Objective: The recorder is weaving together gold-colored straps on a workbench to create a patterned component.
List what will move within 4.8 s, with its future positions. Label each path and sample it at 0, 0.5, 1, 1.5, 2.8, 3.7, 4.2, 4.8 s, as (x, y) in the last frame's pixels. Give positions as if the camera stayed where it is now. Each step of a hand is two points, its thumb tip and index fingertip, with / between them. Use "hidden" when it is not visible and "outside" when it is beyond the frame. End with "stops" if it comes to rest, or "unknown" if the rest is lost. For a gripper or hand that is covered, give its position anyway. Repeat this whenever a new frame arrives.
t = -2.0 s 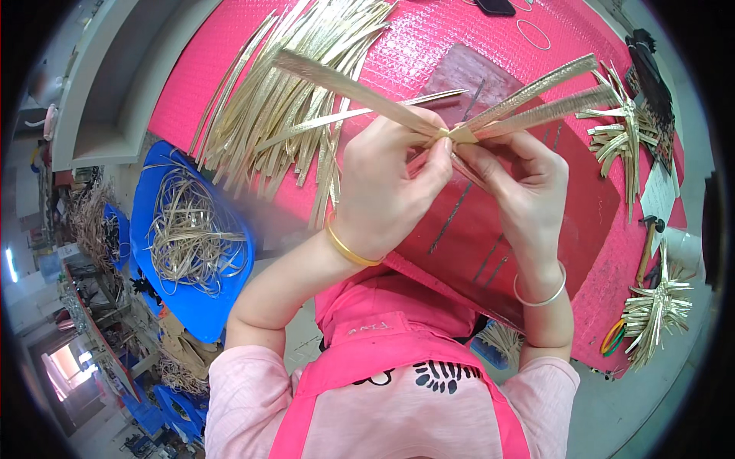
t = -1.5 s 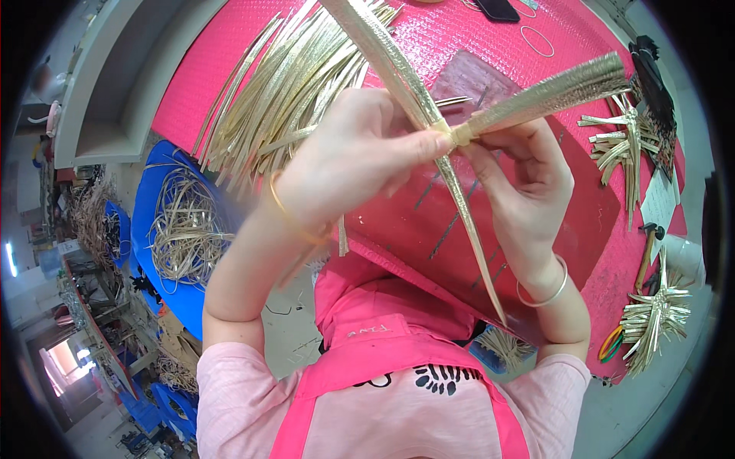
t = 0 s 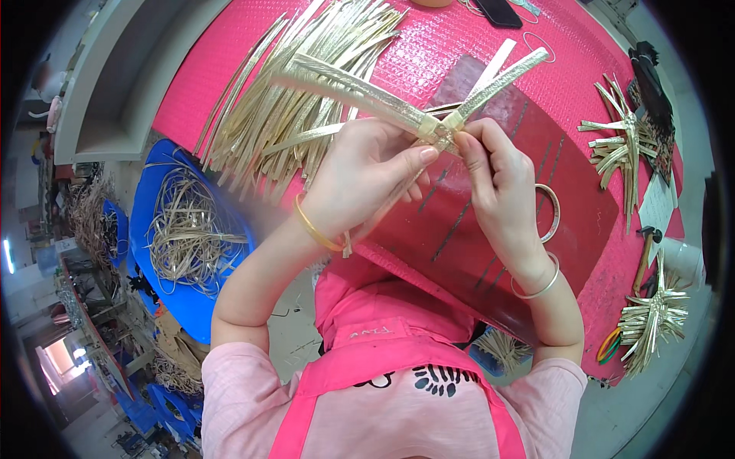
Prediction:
woven gold strap piece: (442, 132) (446, 145) (445, 146) (445, 148) (439, 132) (439, 140) (458, 128) (465, 127)
left hand: (442, 149)/(441, 147) (439, 161)/(445, 152) (434, 154)/(444, 156) (440, 162)/(448, 157) (430, 148)/(433, 136) (433, 156)/(432, 153) (414, 139)/(414, 124) (459, 145)/(467, 132)
right hand: (461, 139)/(459, 136) (462, 146)/(453, 138) (467, 159)/(466, 151) (478, 163)/(448, 164) (449, 152)/(451, 150) (451, 181)/(447, 174) (461, 157)/(468, 156) (477, 151)/(486, 155)

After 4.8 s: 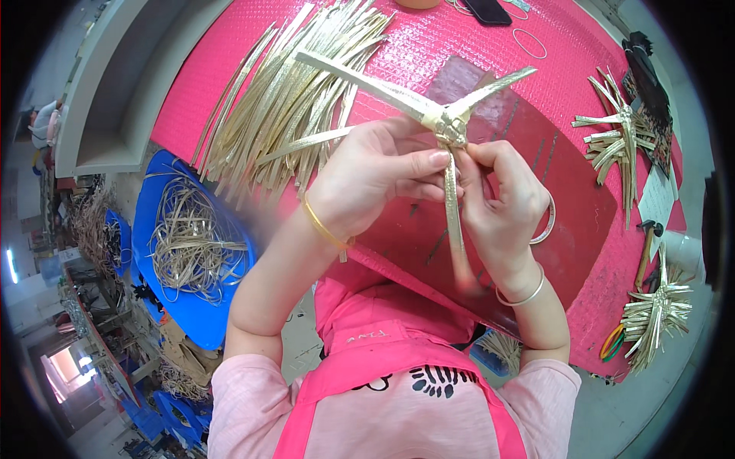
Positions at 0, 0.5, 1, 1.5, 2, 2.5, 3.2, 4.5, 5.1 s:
woven gold strap piece: (450, 129) (474, 131) (434, 140) (434, 147) (425, 140) (436, 143) (437, 140) (435, 159) (473, 207)
roll of masking tape: (543, 217) (543, 217) (543, 217) (543, 217) (543, 217) (543, 217) (543, 217) (543, 217) (538, 199)
left hand: (443, 147)/(453, 133) (442, 146)/(457, 130) (432, 161)/(431, 165) (428, 165)/(432, 165) (409, 168)/(415, 153) (425, 171)/(432, 160) (425, 169)/(434, 164) (422, 187)/(426, 182) (456, 237)/(466, 236)
right hand: (464, 152)/(473, 156) (478, 166)/(469, 158) (447, 166)/(462, 154) (447, 180)/(450, 171) (437, 173)/(446, 168) (445, 174)/(450, 170) (438, 168)/(445, 155) (449, 182)/(442, 182) (547, 203)/(537, 189)

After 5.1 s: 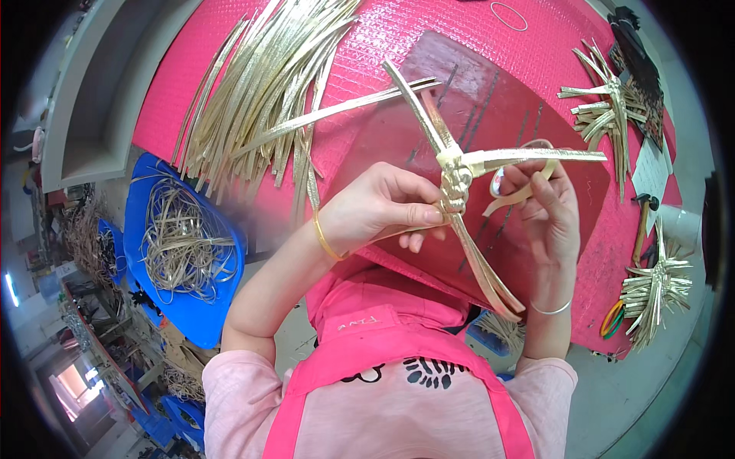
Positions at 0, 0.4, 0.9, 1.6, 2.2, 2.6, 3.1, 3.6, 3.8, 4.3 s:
woven gold strap piece: (455, 184) (468, 196) (431, 130) (438, 137) (459, 164) (419, 150) (431, 140) (441, 111) (436, 127) (437, 133)
roll of masking tape: (524, 170) (533, 192) (549, 240) (508, 216) (501, 221) (494, 226) (578, 243) (537, 238) (501, 120) (522, 196)
left hand: (437, 216)/(449, 214) (452, 225)/(463, 219) (424, 164)/(432, 160) (416, 165)/(440, 159) (432, 175)/(445, 166) (420, 189)/(426, 175) (407, 167)/(405, 159) (438, 191)/(437, 189) (448, 147)/(459, 160) (421, 162)/(432, 154)
right hand: (535, 176)/(523, 162) (504, 187)/(512, 169) (488, 217)/(484, 219) (454, 191)/(452, 174) (453, 195)/(454, 187) (438, 185)/(443, 183) (597, 238)/(577, 195) (482, 201)/(481, 201) (443, 108)/(448, 108) (457, 170)/(455, 179)

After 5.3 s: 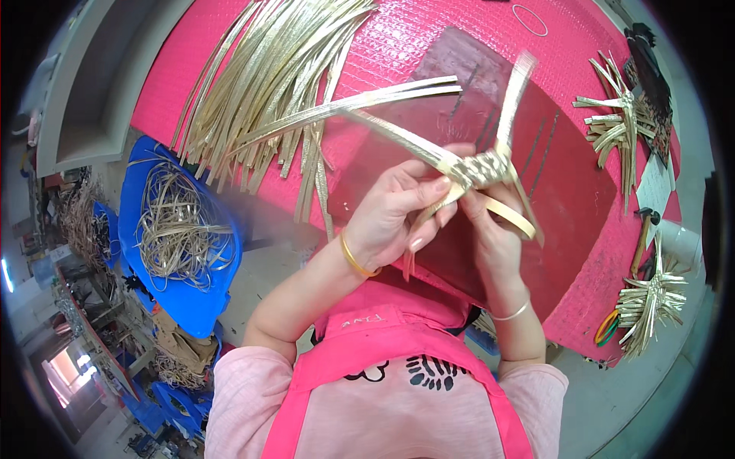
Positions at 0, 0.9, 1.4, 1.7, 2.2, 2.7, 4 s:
woven gold strap piece: (482, 170) (455, 157) (471, 160) (481, 147) (579, 194) (634, 105) (634, 105)
roll of masking tape: (509, 216) (499, 215) (510, 228) (547, 212) (550, 230) (551, 213) (551, 213)
small bundle of gold straps: (345, 104) (345, 104) (345, 104) (345, 104) (345, 104) (375, 99) (443, 187)
left hand: (443, 175)/(467, 156) (444, 179)/(446, 170) (432, 191)/(437, 176) (446, 181)/(455, 164) (521, 221)/(527, 201) (377, 91)/(379, 80) (447, 98)/(430, 98)
right hand: (462, 192)/(461, 185) (459, 186)/(457, 174) (444, 195)/(456, 197) (521, 175)/(512, 177) (531, 217)/(534, 188) (586, 133)/(571, 120) (456, 174)/(439, 126)

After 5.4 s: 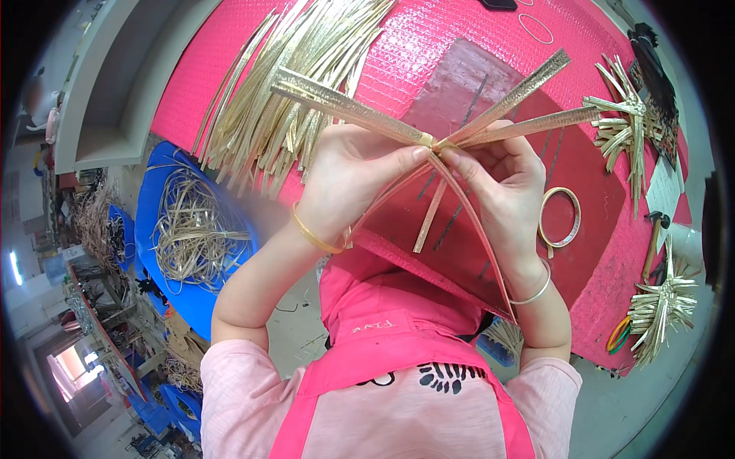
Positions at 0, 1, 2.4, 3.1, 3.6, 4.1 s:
small bundle of gold straps: (442, 147) (442, 125) (443, 120) (447, 127) (451, 117) (447, 126)
small bundle of gold straps: (423, 141) (423, 125) (423, 123) (424, 124) (433, 112) (439, 122)
left hand: (427, 153)/(430, 140) (423, 127)/(415, 115) (431, 150)/(437, 145) (425, 141)/(436, 153) (400, 124)/(404, 105) (421, 137)/(425, 126)
right hand: (453, 153)/(461, 133) (455, 133)/(457, 127) (450, 137)/(451, 125) (447, 155)/(447, 146) (445, 139)/(458, 144) (449, 145)/(452, 144)

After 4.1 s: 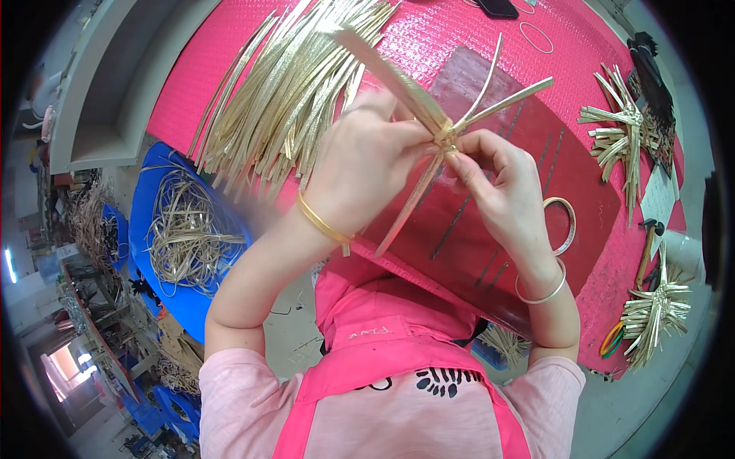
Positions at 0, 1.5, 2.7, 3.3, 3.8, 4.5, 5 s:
small bundle of gold straps: (449, 138) (429, 131) (430, 126) (428, 141) (435, 124) (444, 134) (426, 146)
small bundle of gold straps: (441, 133) (416, 134) (420, 124) (421, 139) (428, 123) (441, 132) (420, 144)
left hand: (423, 148)/(427, 137) (409, 153)/(405, 143) (424, 155)/(433, 141) (421, 168)/(429, 165) (409, 151)/(410, 133) (428, 154)/(430, 142) (418, 176)/(423, 169)
right hand: (450, 157)/(453, 155) (436, 163)/(441, 158) (451, 139)/(454, 132) (449, 164)/(450, 154) (446, 155)/(455, 154) (450, 157)/(447, 159) (438, 177)/(457, 153)

